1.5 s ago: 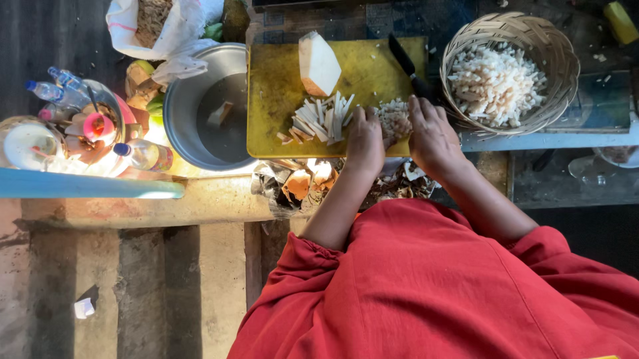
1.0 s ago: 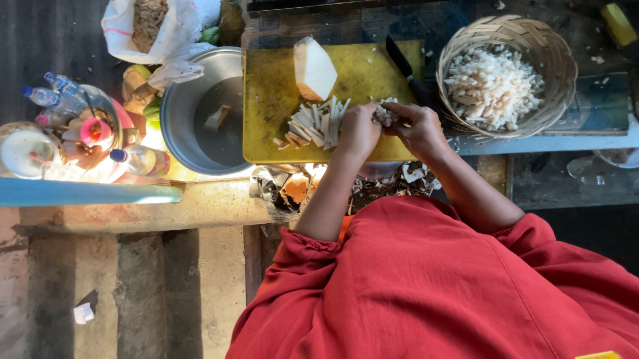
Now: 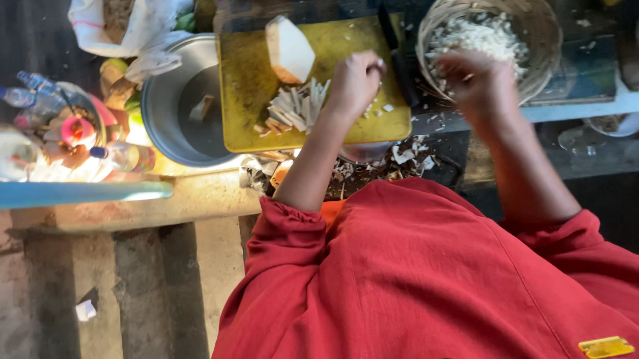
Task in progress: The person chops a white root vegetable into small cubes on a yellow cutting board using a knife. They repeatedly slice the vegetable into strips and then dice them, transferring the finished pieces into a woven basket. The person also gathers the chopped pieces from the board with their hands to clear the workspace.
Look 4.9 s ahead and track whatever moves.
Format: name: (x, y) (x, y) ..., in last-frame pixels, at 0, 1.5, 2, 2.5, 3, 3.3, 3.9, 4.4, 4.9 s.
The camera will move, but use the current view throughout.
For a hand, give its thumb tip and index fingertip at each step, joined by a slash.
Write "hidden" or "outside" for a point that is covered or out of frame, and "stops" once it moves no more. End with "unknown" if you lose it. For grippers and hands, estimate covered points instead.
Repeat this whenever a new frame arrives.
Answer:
small handful of diced white vegetable: (375, 105) (329, 111) (347, 100) (484, 42) hidden hidden hidden hidden hidden
pinch of white vegetable bits: hidden hidden hidden (354, 102) (354, 102) (351, 106) (355, 161) (365, 157) (492, 62)
left hand: (377, 67)/(384, 68) (333, 120)/(330, 98) (356, 95)/(356, 87) (473, 45)/(481, 36) (358, 124)/(359, 128) (361, 153)/(364, 154) (360, 135)/(372, 138) (367, 141)/(374, 146) (497, 68)/(493, 66)
right hand: (449, 75)/(440, 61) (365, 103)/(345, 84) (363, 97)/(358, 84) (500, 43)/(486, 16) (386, 88)/(374, 83) (366, 103)/(352, 94) (363, 144)/(346, 141) (373, 155)/(362, 143) (489, 124)/(488, 111)

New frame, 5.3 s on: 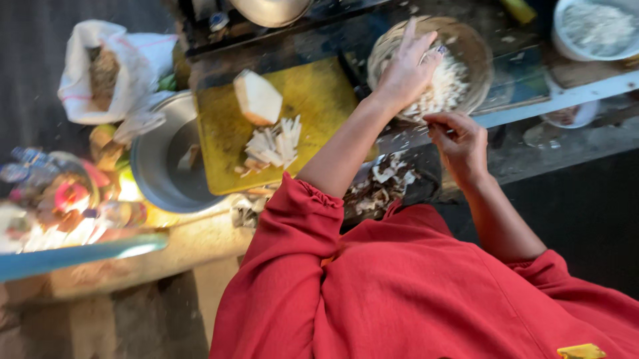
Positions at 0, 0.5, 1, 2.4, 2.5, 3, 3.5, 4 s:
black-handled knife: (356, 86) (335, 111) (308, 148) (357, 166) (365, 160) (363, 164) (359, 156) (355, 145)
small bunch of white vegetable strips: hidden (288, 145) (284, 141) (347, 136) (349, 134) (351, 135) (352, 128) (349, 126)
left hand: (437, 46)/(432, 25) (295, 153)/(280, 145) (293, 149)/(281, 139) (348, 142)/(348, 133) (349, 144)/(345, 131) (349, 140)/(349, 133) (348, 129)/(348, 136) (343, 131)/(348, 136)
right hand: (432, 128)/(424, 118) (362, 134)/(351, 117) (357, 153)/(347, 131) (393, 168)/(384, 147) (398, 167)/(390, 145) (393, 168)/(384, 147) (396, 167)/(387, 147) (392, 158)/(381, 138)

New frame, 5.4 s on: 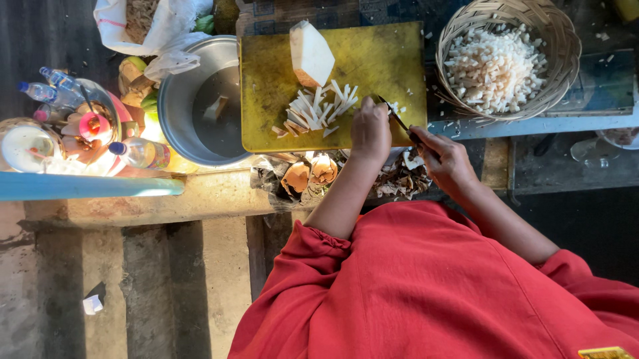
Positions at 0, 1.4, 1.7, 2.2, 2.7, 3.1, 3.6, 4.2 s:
black-handled knife: (408, 132) (408, 139) (408, 142) (407, 138) (398, 139) stops
small bunch of white vegetable strips: (388, 109) (382, 113) (381, 114) (380, 115) (375, 111) stops
left hand: (383, 111)/(383, 119) (371, 113)/(375, 126) (376, 115)/(375, 126) (369, 115)/(373, 123) (368, 118)/(370, 119) stops
right hand: (421, 147)/(413, 125) (423, 158)/(414, 136) (426, 163)/(417, 141) (421, 156)/(413, 135) (413, 155)/(405, 134) (423, 164)/(414, 142) (415, 156)/(408, 136) (414, 158)/(407, 138)

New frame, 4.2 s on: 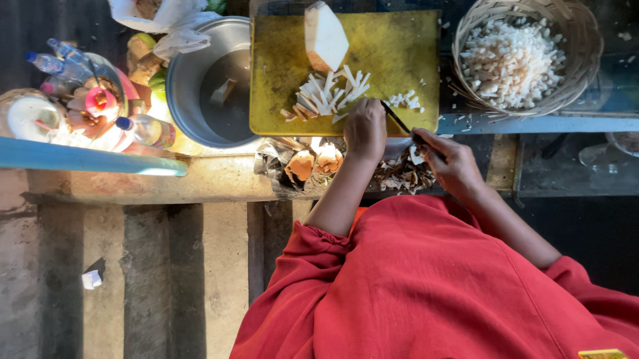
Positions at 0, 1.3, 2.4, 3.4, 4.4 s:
black-handled knife: (411, 134) (413, 111) (418, 123) (414, 119) (409, 128)
thick bunch of white vegetable strips: (352, 87) (373, 86) (377, 90) (388, 94) (388, 96)
left hand: (382, 109)/(378, 110) (375, 96)/(369, 80) (374, 98)/(371, 77) (383, 90)/(381, 110) (385, 97)/(381, 114)
right hand: (425, 149)/(419, 129) (423, 128)/(418, 108) (429, 139)/(425, 118) (426, 141)/(422, 117) (421, 149)/(414, 126)

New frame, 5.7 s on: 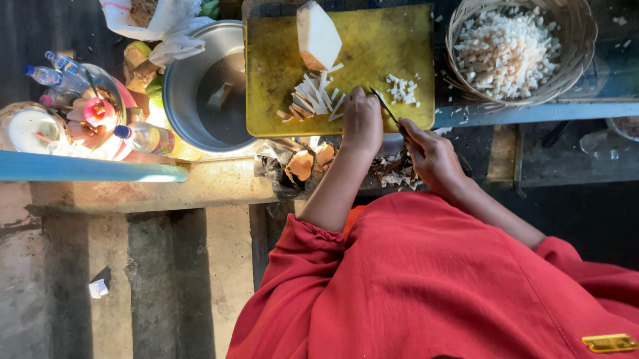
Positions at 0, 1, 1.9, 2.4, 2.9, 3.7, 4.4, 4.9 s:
black-handled knife: (397, 123) (401, 128) (395, 131) (392, 122) (387, 128) (385, 131) (395, 127) (388, 124)
thick bunch of white vegetable strips: (373, 97) (373, 99) (372, 103) (369, 105) (368, 107) (364, 108) (371, 101) (369, 102)
left hand: (372, 98)/(370, 103) (370, 99)/(373, 118) (370, 106)/(367, 115) (367, 108)/(366, 115) (367, 113)/(366, 118) (366, 112)/(364, 119) (365, 101)/(369, 111) (367, 108)/(368, 114)
right hand: (407, 142)/(402, 119) (411, 146)/(405, 122) (406, 149)/(399, 127) (403, 143)/(396, 121) (397, 146)/(392, 122) (395, 148)/(390, 124) (407, 145)/(401, 121) (402, 144)/(394, 122)

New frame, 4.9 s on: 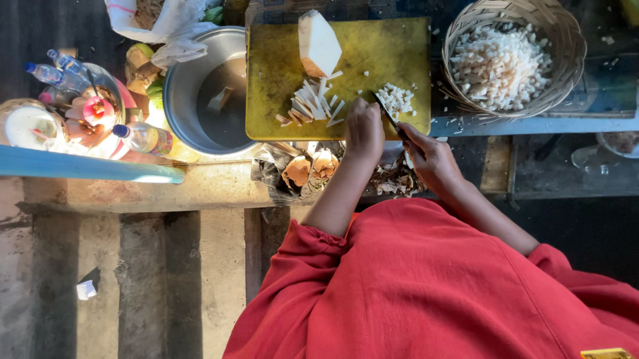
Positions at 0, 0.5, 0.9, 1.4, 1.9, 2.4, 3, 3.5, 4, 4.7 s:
black-handled knife: (397, 128) (403, 136) (395, 128) (396, 131) (399, 135) (395, 130) (404, 126) (424, 119) (439, 130) (395, 149)
left hand: (376, 111)/(377, 117) (372, 108)/(372, 122) (370, 112)/(372, 120) (371, 112)/(372, 116) (368, 111)/(368, 117) (366, 112)/(367, 115) (375, 109)/(371, 110) (391, 119)/(423, 114) (368, 107)/(388, 85) (332, 110)/(281, 109)
right hand: (410, 148)/(404, 126) (415, 154)/(409, 131) (407, 144)/(403, 123) (407, 149)/(402, 126) (409, 152)/(403, 129) (410, 151)/(402, 128) (417, 147)/(408, 125) (437, 142)/(441, 114) (448, 152)/(455, 129) (412, 168)/(412, 147)

